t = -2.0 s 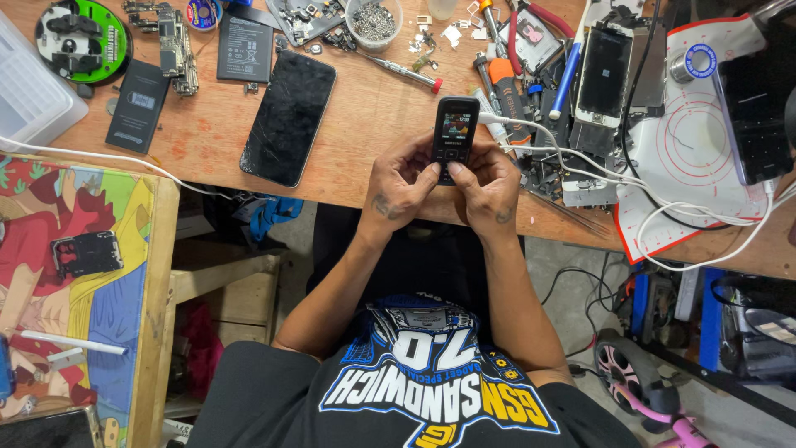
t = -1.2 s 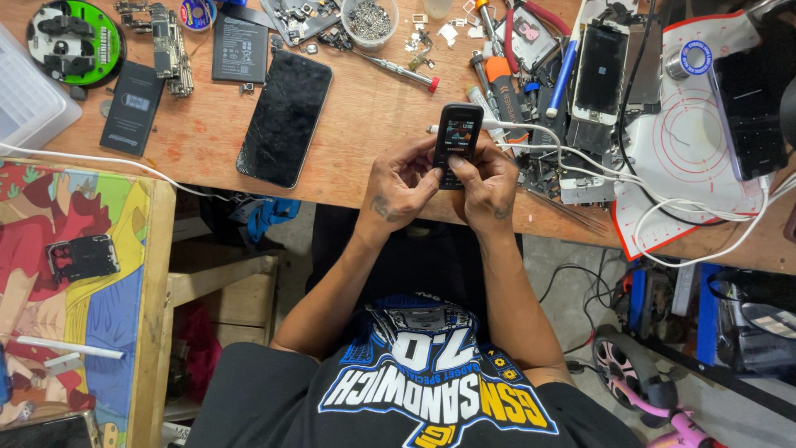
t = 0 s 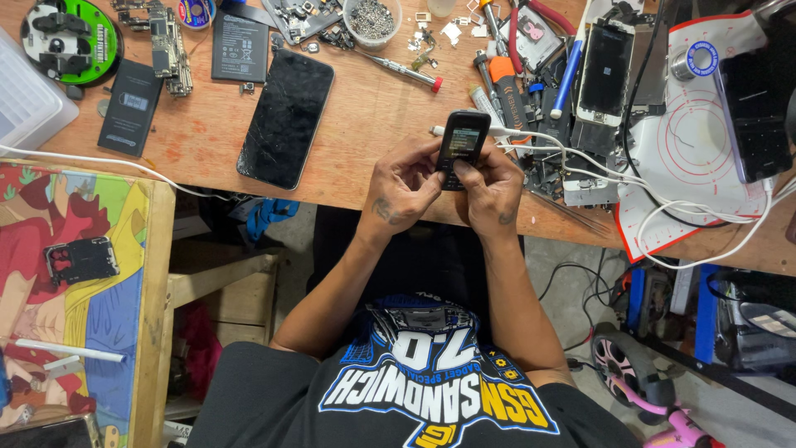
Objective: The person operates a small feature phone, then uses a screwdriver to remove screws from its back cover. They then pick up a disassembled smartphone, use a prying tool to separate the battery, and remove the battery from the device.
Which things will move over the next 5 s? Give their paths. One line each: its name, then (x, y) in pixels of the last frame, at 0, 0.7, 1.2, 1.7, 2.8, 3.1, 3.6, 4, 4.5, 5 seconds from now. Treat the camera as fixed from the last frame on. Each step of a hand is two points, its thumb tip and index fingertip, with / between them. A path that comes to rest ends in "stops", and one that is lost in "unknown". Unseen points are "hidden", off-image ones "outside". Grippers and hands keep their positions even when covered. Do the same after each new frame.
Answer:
right hand: (457, 163)/(454, 153) (468, 166)/(455, 142) (459, 185)/(451, 157) (454, 187)/(452, 158) (455, 178)/(453, 155) (457, 179)/(454, 149) (456, 172)/(453, 155) (457, 170)/(455, 157) (463, 169)/(461, 146) (460, 176)/(462, 157)

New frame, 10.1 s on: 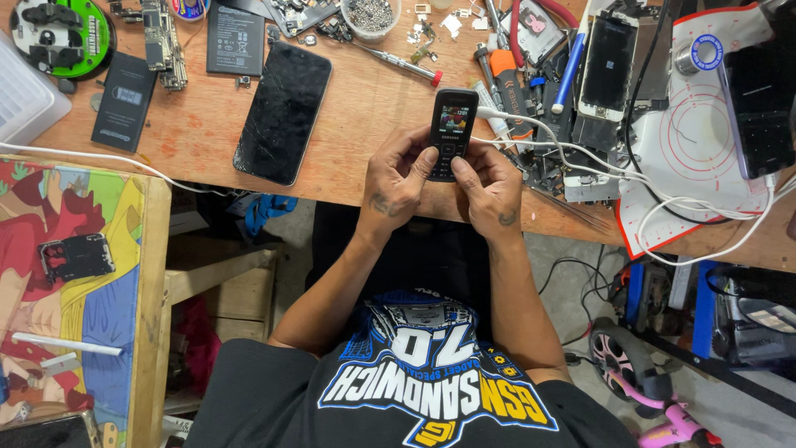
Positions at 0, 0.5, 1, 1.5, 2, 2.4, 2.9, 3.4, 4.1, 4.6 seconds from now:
left hand: (438, 151)/(441, 126) (442, 153)/(438, 120) (443, 156)/(433, 114) (448, 169)/(444, 125) (446, 163)/(440, 120) (443, 157)/(437, 117) (439, 151)/(438, 122) (437, 151)/(437, 122) (437, 153)/(438, 126) (442, 156)/(443, 131)
right hand: (455, 161)/(454, 143) (456, 157)/(456, 137) (451, 164)/(456, 130) (467, 154)/(460, 149) (461, 155)/(458, 136) (455, 159)/(461, 130) (450, 162)/(456, 133) (455, 155)/(468, 130) (454, 154)/(455, 141) (459, 154)/(460, 146)

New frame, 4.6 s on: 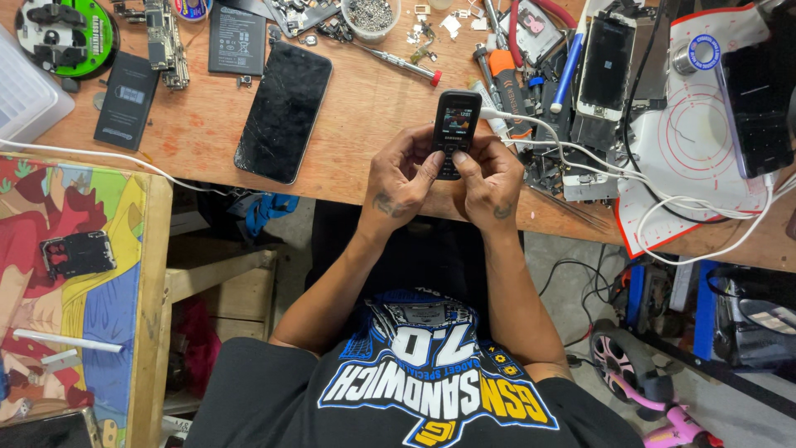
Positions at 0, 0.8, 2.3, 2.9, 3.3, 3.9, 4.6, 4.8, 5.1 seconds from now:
small black feature phone with grey back: (454, 134) (457, 139) (448, 137) (449, 137) (436, 120) (430, 112) (404, 113) stops
white charging cable: (491, 113) (491, 113) (482, 120) (479, 126) (496, 84) (463, 106) stops
left hand: (442, 154)/(444, 129) (448, 159)/(449, 132) (434, 151)/(441, 130) (435, 151)/(441, 128) (429, 141)/(428, 114) (420, 140)/(416, 109) (398, 130)/(414, 115) stops
right hand: (459, 153)/(461, 145) (457, 151)/(460, 148) (470, 126)/(481, 110) (472, 126)/(488, 124) (499, 87)/(501, 75) (435, 143)/(439, 114) (410, 172)/(412, 142) (416, 164)/(425, 133) (410, 170)/(429, 128)

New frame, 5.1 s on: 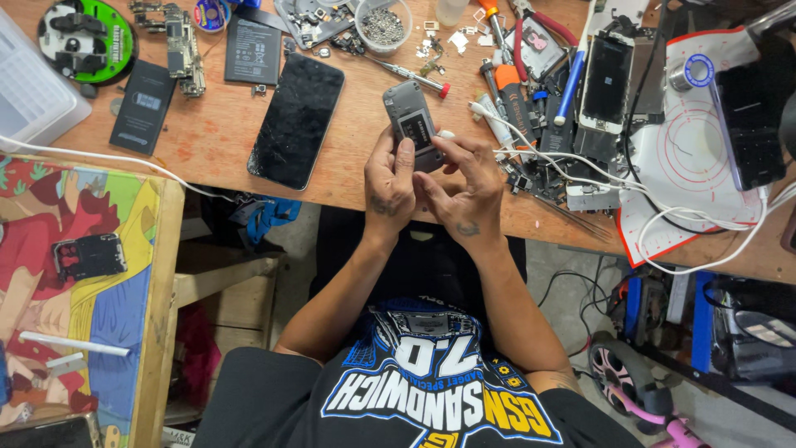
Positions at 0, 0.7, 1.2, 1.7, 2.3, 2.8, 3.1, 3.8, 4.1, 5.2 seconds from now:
small black feature phone with grey back: (412, 126) (410, 127) (372, 145) (386, 148) (388, 154) stops
silver precision screwdriver with red cap: (417, 77) (417, 77) (402, 76) (435, 82) (400, 109) (386, 108) (385, 106) (382, 105) (377, 105) (385, 104)
left hand: (408, 140)/(424, 122) (404, 140)/(417, 116) (379, 152)/(366, 115) (407, 159)/(386, 116) (405, 169)/(385, 127) stops
right hand: (417, 177)/(437, 137) (412, 181)/(432, 137) (421, 96)/(429, 73) (453, 84)/(460, 79) (412, 97)/(424, 71) (404, 101)/(411, 75) (410, 97)/(412, 75) (387, 111)/(393, 69) (394, 110)/(394, 67) (388, 120)/(394, 70)

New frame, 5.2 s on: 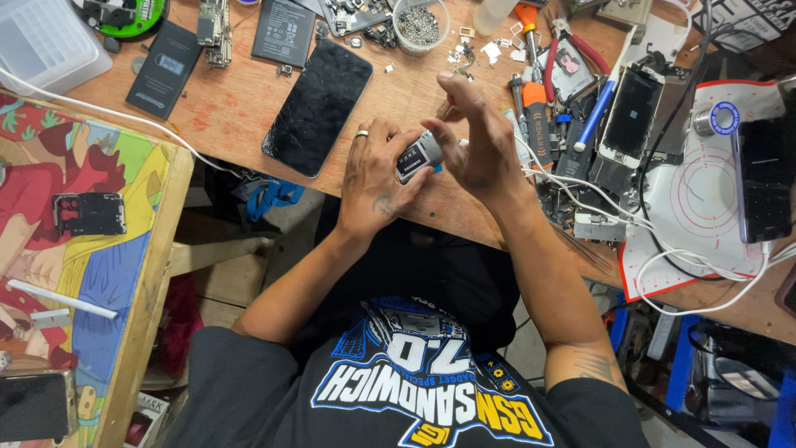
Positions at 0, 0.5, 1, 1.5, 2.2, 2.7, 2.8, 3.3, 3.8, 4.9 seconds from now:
small black feature phone with grey back: (417, 157) (414, 157) (413, 157) (416, 156) (417, 156) (419, 153) (417, 153) (424, 155) (428, 141) (426, 120)
silver precision screwdriver with red cap: (446, 112) (440, 116) (441, 116) (446, 112) (455, 108) (466, 99) (490, 80) (531, 57) (500, 4) outside
left hand: (431, 174)/(419, 131) (428, 174)/(417, 131) (431, 176)/(417, 131) (429, 174)/(418, 129) (430, 176)/(419, 131) (430, 173)/(421, 128) (431, 171)/(418, 127) (437, 175)/(422, 131) (439, 160)/(430, 119) (439, 138)/(426, 101)
right hand: (423, 123)/(445, 75) (433, 128)/(449, 84) (427, 125)/(444, 81) (429, 122)/(451, 74) (436, 123)/(468, 71) (441, 111)/(481, 60) (455, 90)/(514, 34) (500, 63)/(571, 24) (471, 16)/outside outside

